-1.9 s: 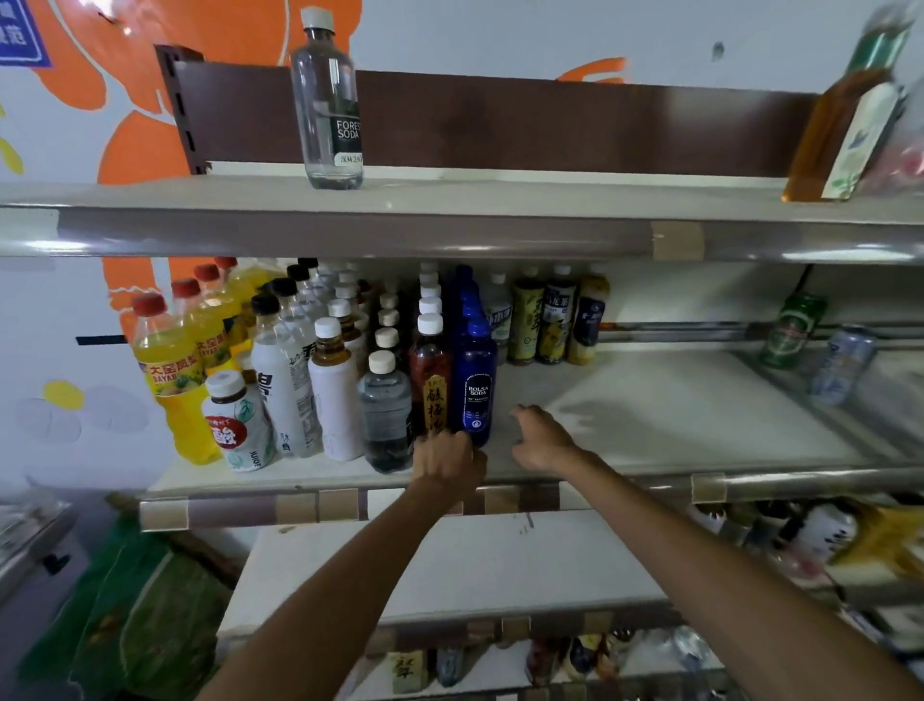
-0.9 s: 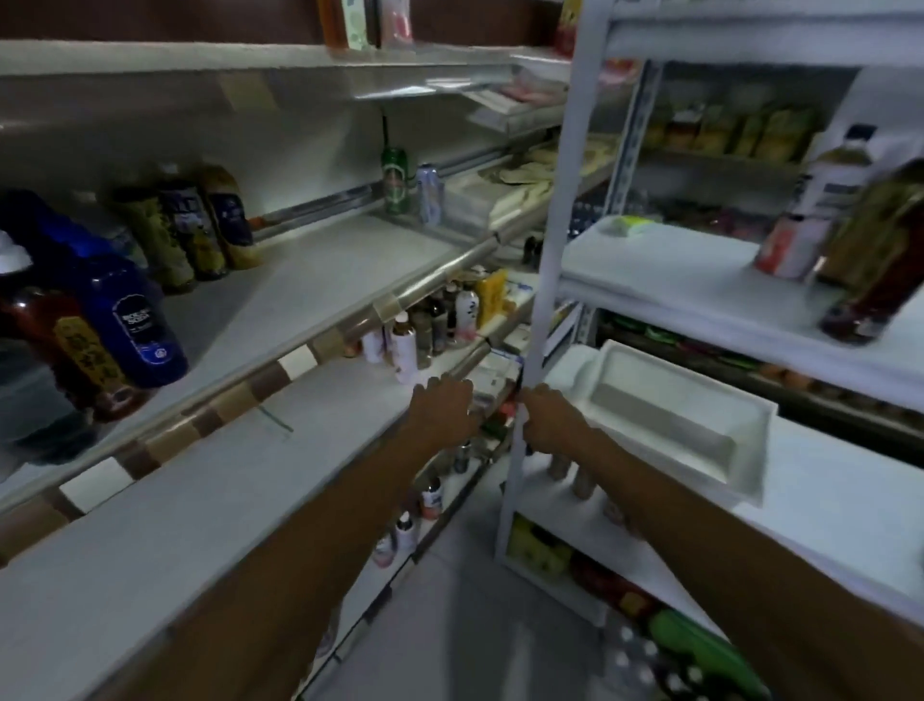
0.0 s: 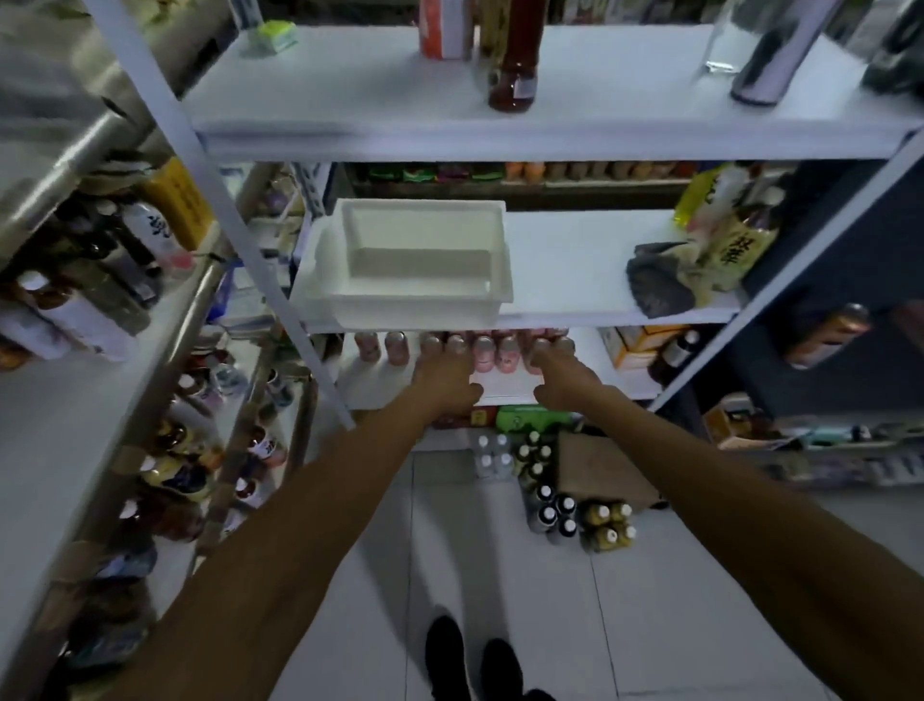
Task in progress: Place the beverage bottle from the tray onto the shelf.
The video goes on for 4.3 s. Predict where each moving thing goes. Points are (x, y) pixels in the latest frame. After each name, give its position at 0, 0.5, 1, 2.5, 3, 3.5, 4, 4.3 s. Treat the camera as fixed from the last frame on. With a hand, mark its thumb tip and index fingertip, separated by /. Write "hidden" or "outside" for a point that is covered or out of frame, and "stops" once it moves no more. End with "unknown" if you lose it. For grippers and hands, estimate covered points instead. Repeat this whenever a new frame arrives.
clear water bottle with blue-green label: (487, 467) (487, 467) (487, 467) (472, 457) (462, 462) stops
clear water bottle with blue-green label: (505, 465) (505, 465) (505, 465) (502, 466) (495, 474) (495, 439) (497, 454) (490, 455)
left hand: (477, 386)/(465, 366) (494, 424)/(474, 418) (484, 475)/(472, 463) (475, 455)/(459, 445) (464, 452)/(451, 444) (451, 441)/(456, 439) (471, 455)/(473, 451) (475, 457)/(471, 447)
right hand: (540, 390)/(535, 361) (551, 441)/(547, 432) (534, 469)/(536, 465) (501, 473)/(501, 456) (491, 478)/(498, 457) (486, 434)/(492, 430) (486, 440)/(485, 442) (476, 461)/(479, 447)

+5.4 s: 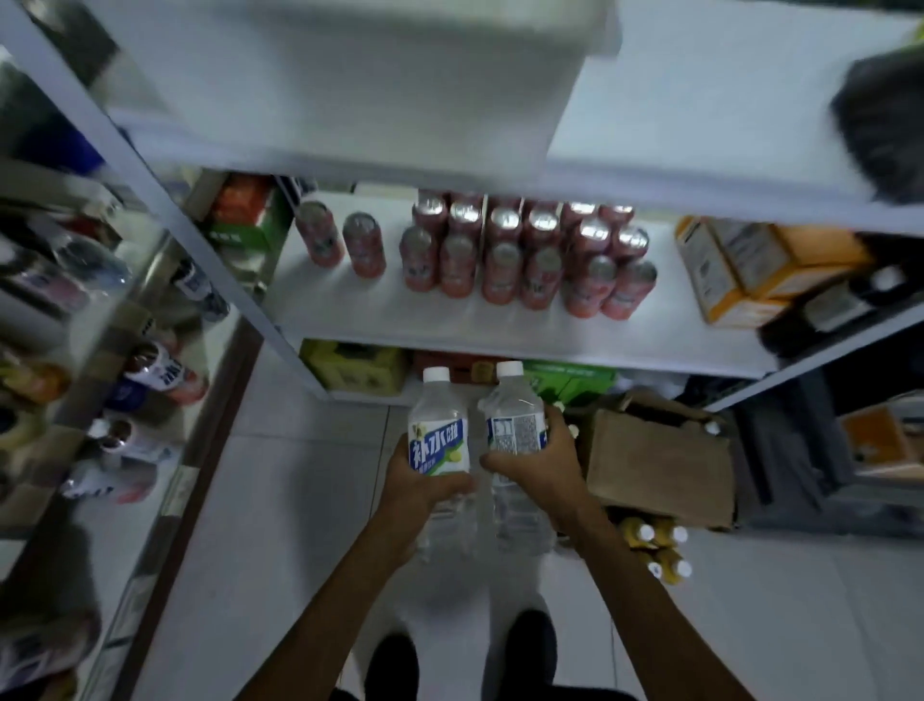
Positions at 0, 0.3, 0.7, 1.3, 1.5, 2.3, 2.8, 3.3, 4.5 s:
clear water bottle with blue-green label: (440, 460) (437, 332) hidden hidden hidden hidden hidden hidden hidden
clear water bottle with blue-green label: (517, 455) (588, 377) hidden hidden hidden hidden hidden hidden hidden
left hand: (472, 492)/(450, 446) (513, 421)/(465, 351) unknown
right hand: (486, 464)/(518, 414) (525, 383)/(583, 309) unknown

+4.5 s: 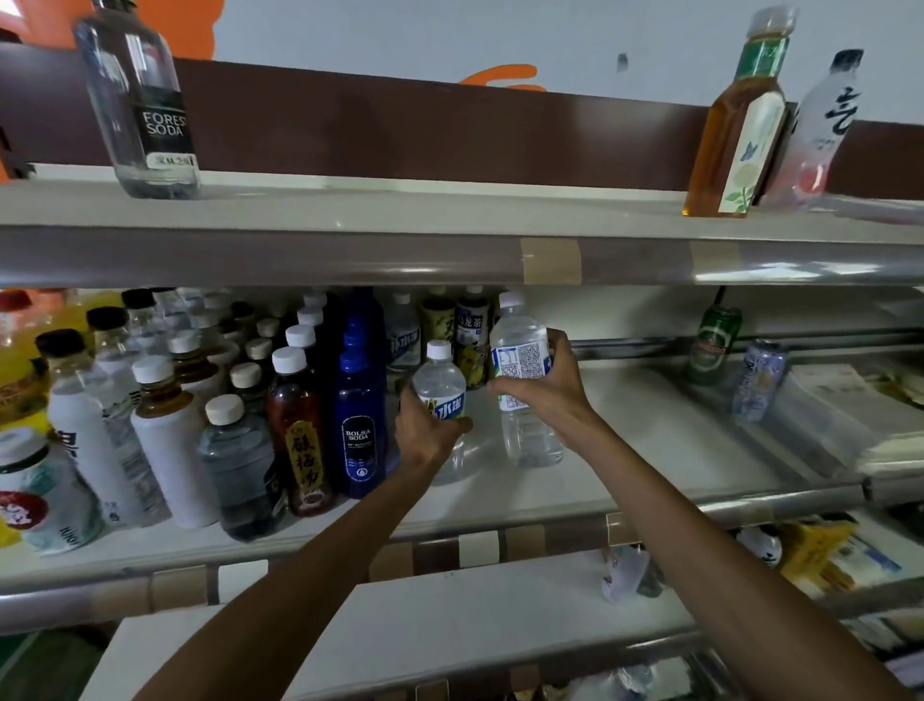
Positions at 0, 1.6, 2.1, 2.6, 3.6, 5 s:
clear water bottle with blue-green label: (440, 409) hidden (408, 365) (401, 327) stops
clear water bottle with blue-green label: (524, 382) (534, 369) (500, 370) (416, 383) (408, 378) (402, 392)
right hand: (489, 387)/(527, 339) (505, 391)/(523, 348) (474, 389)/(493, 355) (397, 392)/(421, 368) (399, 432)/(424, 397) (575, 597)/(574, 562)

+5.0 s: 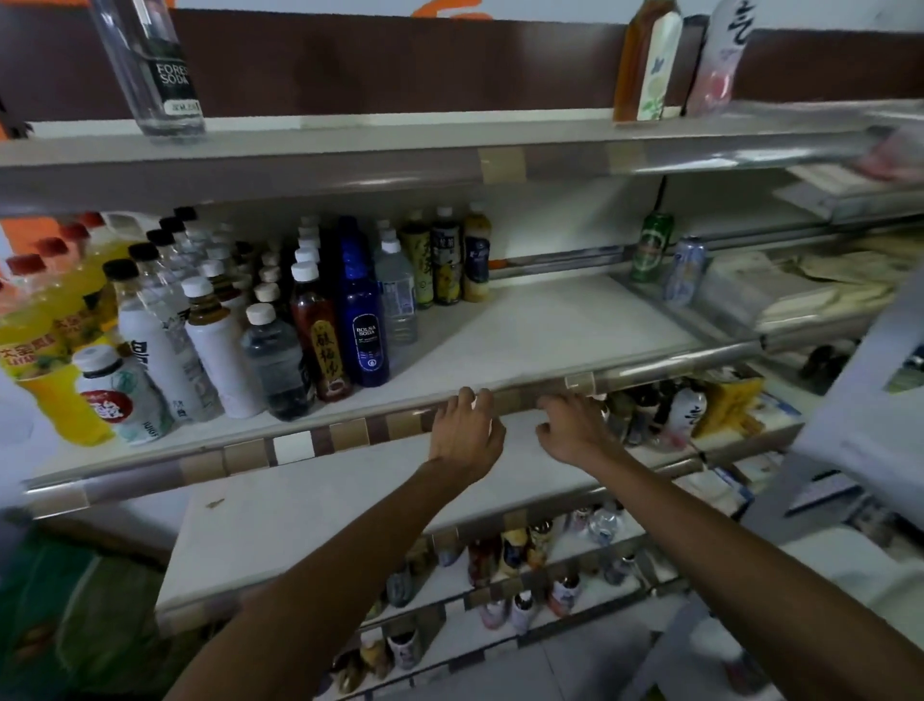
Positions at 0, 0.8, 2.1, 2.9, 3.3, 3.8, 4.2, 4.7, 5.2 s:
left hand: (498, 416)/(487, 399) (651, 551)/(646, 532) outside outside outside outside outside outside outside
right hand: (540, 420)/(538, 402) (717, 567)/(739, 563) outside outside outside outside outside outside outside

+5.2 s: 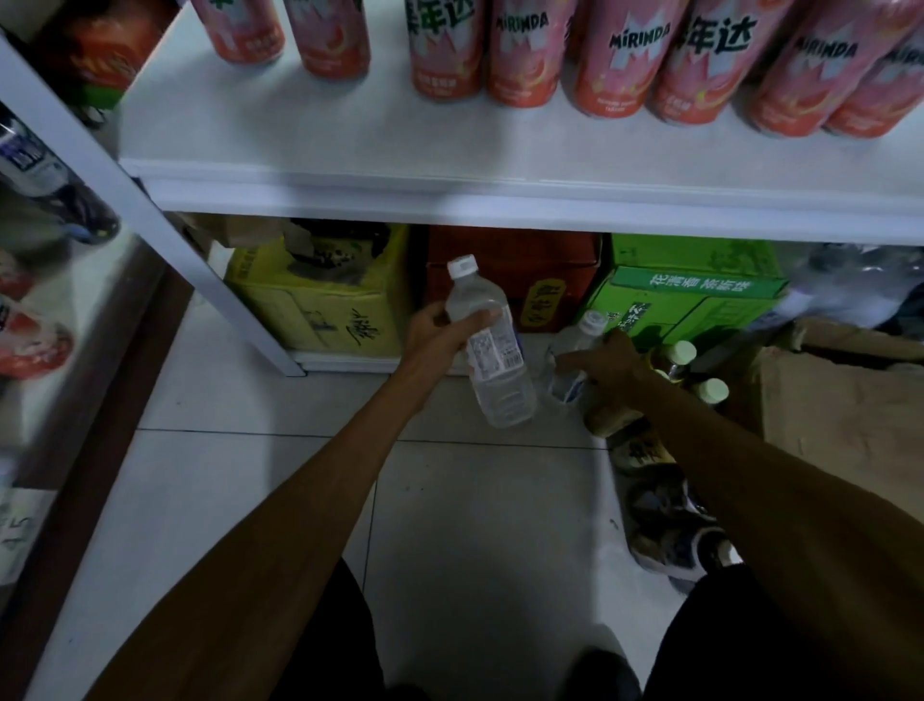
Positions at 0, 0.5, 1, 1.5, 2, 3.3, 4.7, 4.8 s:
clear water bottle with blue-green label: (488, 344) (510, 349) (554, 360) (723, 419) hidden hidden hidden hidden
clear water bottle with blue-green label: (572, 361) (622, 351) (652, 373) (792, 465) hidden hidden hidden hidden
left hand: (490, 317)/(481, 309) (533, 307)/(532, 306) (570, 325)/(557, 331) (696, 364)/(624, 359) unknown
right hand: (560, 360)/(583, 351) (615, 335)/(596, 325) (628, 330)/(608, 344) (777, 318)/(709, 343) unknown

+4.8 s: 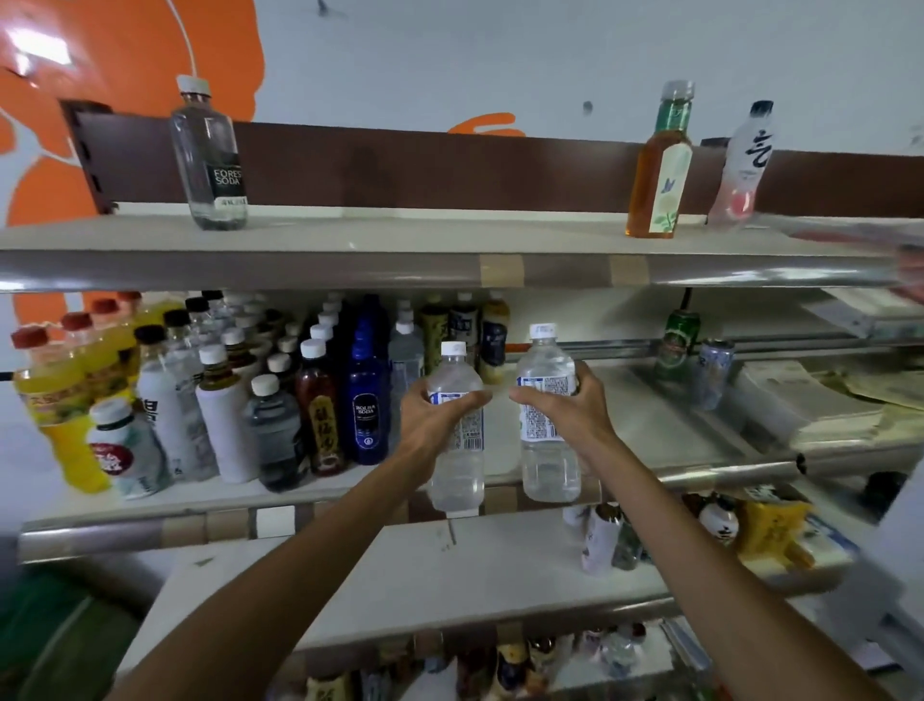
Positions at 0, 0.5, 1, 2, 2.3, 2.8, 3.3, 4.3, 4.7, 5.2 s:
clear water bottle with blue-green label: (456, 428) (423, 406) (425, 405) (406, 387) (404, 383) (401, 355) stops
clear water bottle with blue-green label: (547, 413) (488, 386) (507, 396) (493, 392) (463, 399) (402, 410) stops
left hand: (488, 395)/(443, 376) (454, 389)/(412, 374) (449, 433)/(404, 409) (421, 422)/(414, 425) (436, 443)/(435, 426) (431, 460)/(387, 440) (421, 457)/(386, 435) (415, 454)/(386, 433) (394, 475)/(387, 451) (431, 511)/(437, 495)
right hand: (509, 394)/(537, 370) (455, 376)/(483, 352) (477, 388)/(500, 366) (464, 390)/(481, 361) (440, 397)/(453, 370) (396, 428)/(399, 399) (397, 453)/(412, 429) (389, 444)/(412, 422) (421, 456)/(442, 432) (468, 522)/(486, 488)

